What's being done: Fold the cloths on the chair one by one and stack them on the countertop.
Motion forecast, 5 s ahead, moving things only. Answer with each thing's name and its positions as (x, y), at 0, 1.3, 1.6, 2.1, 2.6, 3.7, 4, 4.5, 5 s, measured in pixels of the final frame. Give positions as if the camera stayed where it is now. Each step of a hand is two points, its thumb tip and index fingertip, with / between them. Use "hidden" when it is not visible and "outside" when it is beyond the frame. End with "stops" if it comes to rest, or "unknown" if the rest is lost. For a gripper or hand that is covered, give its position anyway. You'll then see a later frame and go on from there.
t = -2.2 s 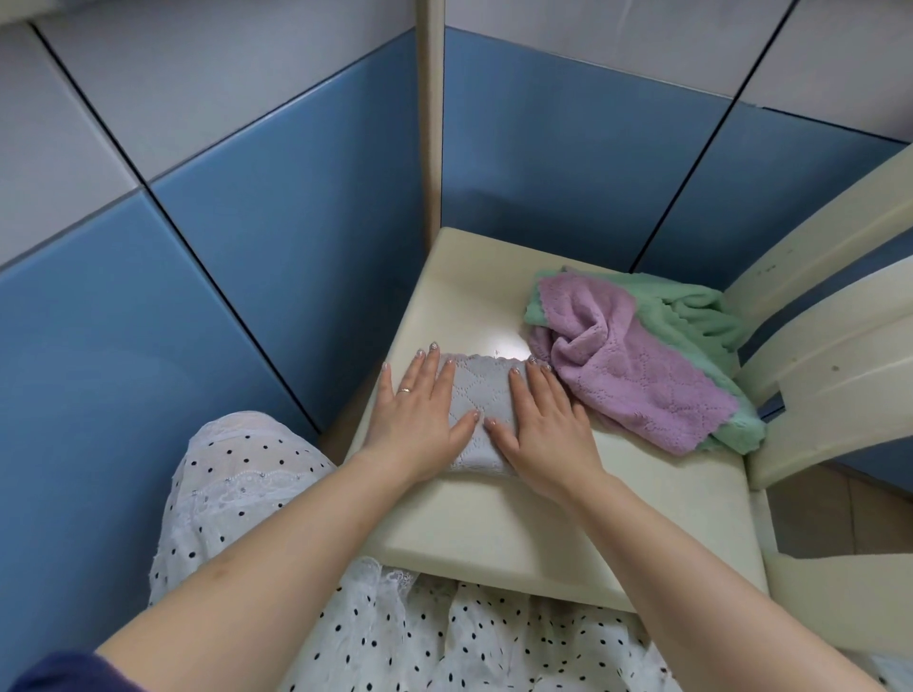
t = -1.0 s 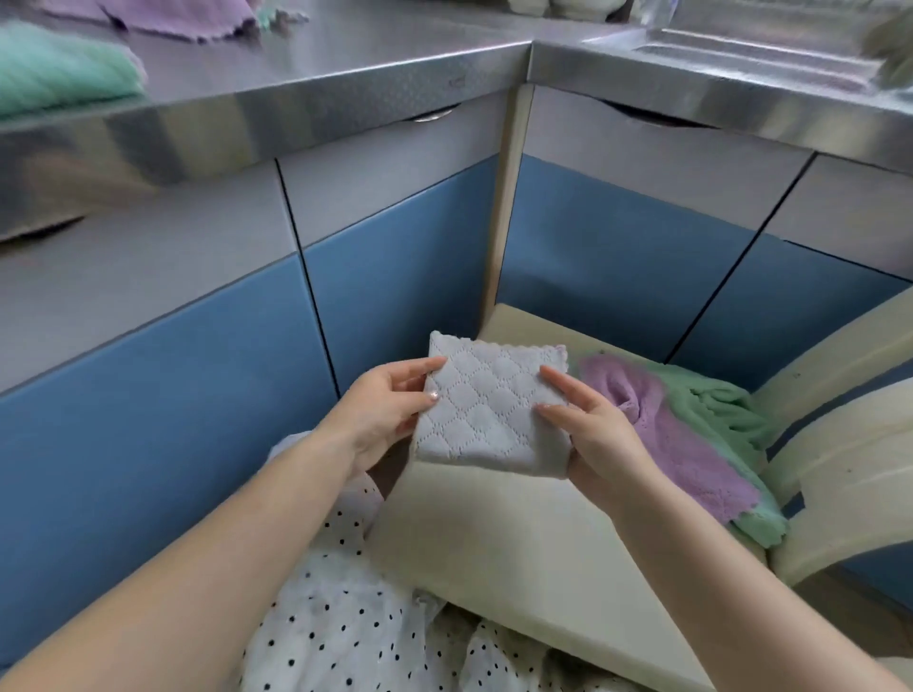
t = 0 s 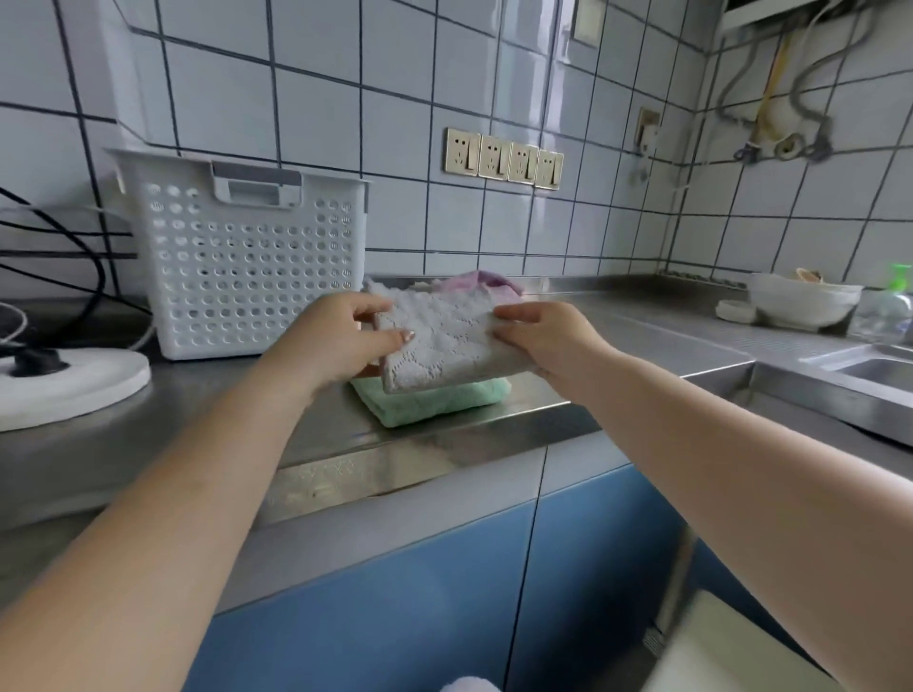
grey cloth: (448, 338) (420, 372) (448, 370) (448, 370) hidden hidden hidden hidden hidden
left hand: (415, 330)/(398, 296) (418, 377)/(399, 353) (431, 351)/(415, 352) (701, 510)/(699, 496) outside outside outside (815, 497)/(803, 495) (714, 655)/(708, 655)
right hand: (485, 323)/(486, 309) (437, 364)/(434, 351) (465, 345)/(458, 324) (784, 522)/(766, 507) outside outside outside outside outside

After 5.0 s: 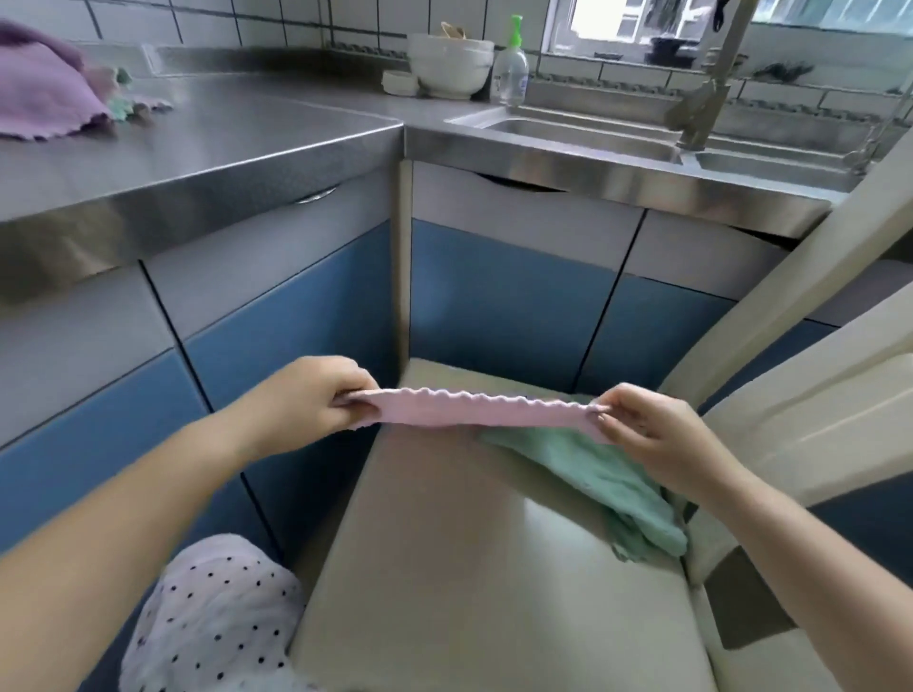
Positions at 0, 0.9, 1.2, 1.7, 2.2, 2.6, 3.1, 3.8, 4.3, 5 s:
purple cloth: (478, 411) (463, 613) (463, 589) (462, 576) (463, 570) (465, 572) (464, 577) (466, 596) (463, 603) (472, 581)
left hand: (377, 414)/(373, 417) (370, 587)/(354, 595) (370, 534)/(360, 539) (375, 517)/(351, 526) (458, 552)/(461, 503) (452, 566)/(428, 503) (467, 611)/(468, 593) (406, 602)/(404, 612) (399, 682)/(438, 587) (410, 597)/(391, 625)
right hand: (592, 418)/(589, 424) (572, 598)/(575, 604) (559, 529)/(565, 533) (553, 520)/(562, 521) (468, 566)/(465, 540) (486, 576)/(501, 518) (518, 540)/(512, 532) (526, 573)/(496, 551) (554, 681)/(503, 608) (532, 617)/(513, 626)

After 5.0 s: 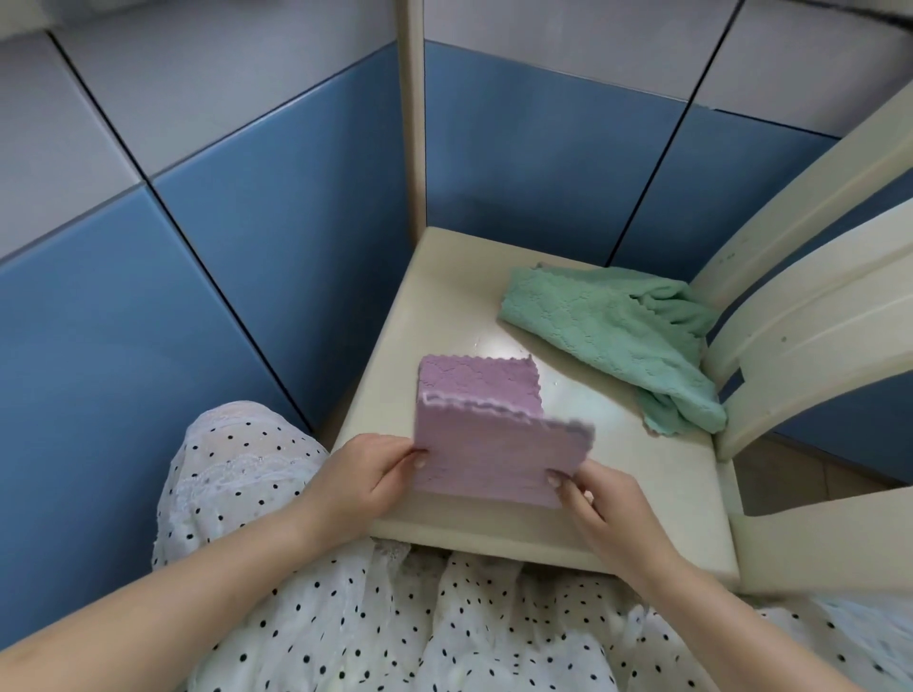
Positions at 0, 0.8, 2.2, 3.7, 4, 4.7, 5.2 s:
purple cloth: (492, 435) (483, 422) (476, 421) outside hidden outside outside
left hand: (426, 452)/(409, 479) (436, 418)/(442, 390) (461, 408)/(429, 353) unknown
right hand: (553, 475)/(533, 482) (533, 401)/(541, 428) (487, 416)/(518, 366) outside unknown

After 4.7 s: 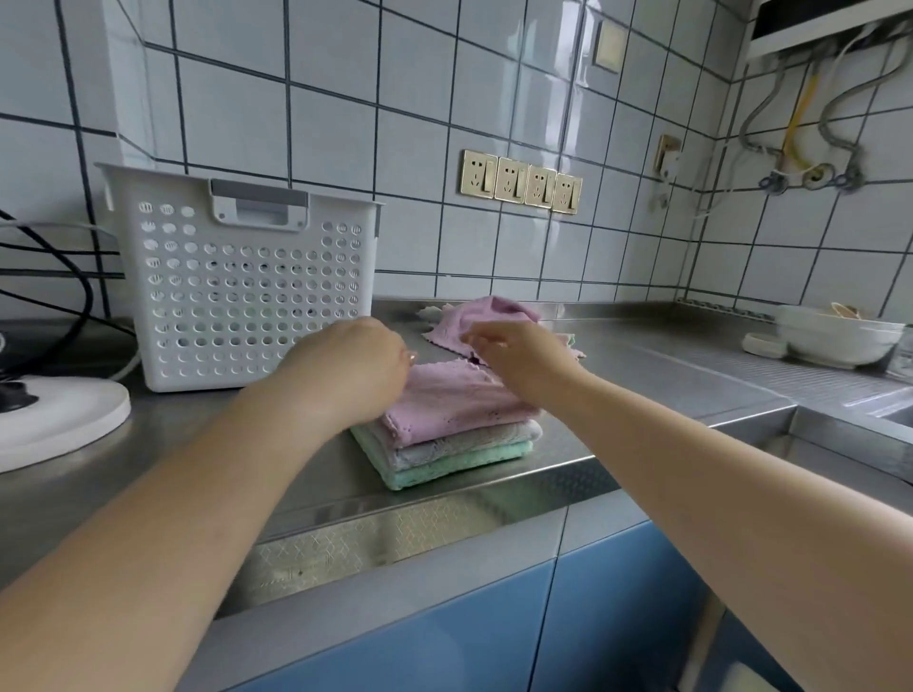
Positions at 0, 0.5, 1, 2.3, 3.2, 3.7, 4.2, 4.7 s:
purple cloth: (454, 399) (442, 416) (434, 411) hidden hidden hidden hidden hidden
left hand: (406, 343)/(388, 371) (430, 405)/(407, 371) (645, 406)/(628, 387) outside outside outside outside outside
right hand: (473, 329)/(459, 331) (444, 387)/(447, 375) (666, 421)/(641, 427) outside outside outside outside outside

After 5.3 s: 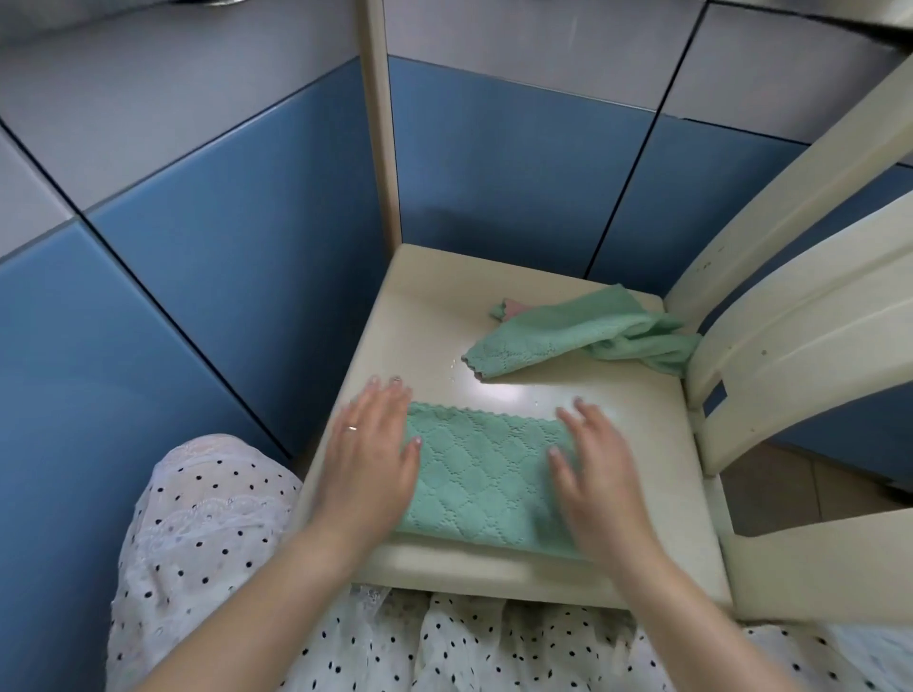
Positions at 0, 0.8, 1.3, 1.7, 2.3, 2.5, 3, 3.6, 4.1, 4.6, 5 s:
green cloth with pink back: (482, 478) (481, 477) (461, 472) (454, 483) (444, 483) (448, 500) (451, 438) (457, 423) (452, 417) (448, 420) (453, 428)
left hand: (414, 429)/(403, 378) (434, 439)/(400, 381) (472, 550)/(486, 543) (375, 507)/(394, 496) (379, 580)/(418, 501) (381, 552)/(413, 520) (392, 436)/(370, 467) (411, 413)/(413, 386) (445, 419)/(448, 374) (435, 418)/(414, 366) (409, 410)/(407, 364)
right hand: (555, 440)/(558, 411) (541, 486)/(567, 426) (494, 457)/(461, 443) (521, 477)/(489, 448) (517, 607)/(475, 513) (511, 572)/(479, 536) (506, 438)/(509, 461) (506, 405)/(512, 435) (452, 421)/(450, 376) (456, 424)/(485, 377) (485, 433)/(482, 408)

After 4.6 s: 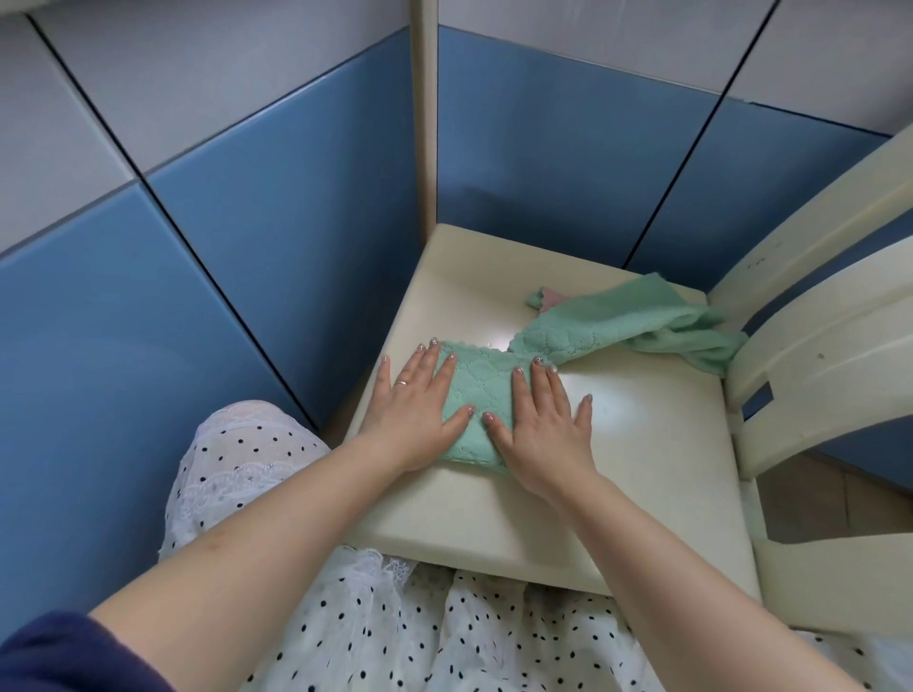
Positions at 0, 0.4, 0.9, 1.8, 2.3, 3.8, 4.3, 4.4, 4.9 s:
green cloth with pink back: (479, 404) (485, 412) (267, 182) hidden outside hidden hidden hidden hidden
green cloth with pink back: (628, 321) (628, 321) (628, 321) hidden hidden (636, 313) (627, 338) (601, 359) (575, 268)
left hand: (468, 400)/(448, 347) (443, 391)/(443, 345) (171, 163)/(126, 53) unknown
right hand: (488, 408)/(519, 363) (518, 418)/(516, 393) (371, 164)/(347, 131) outside unknown

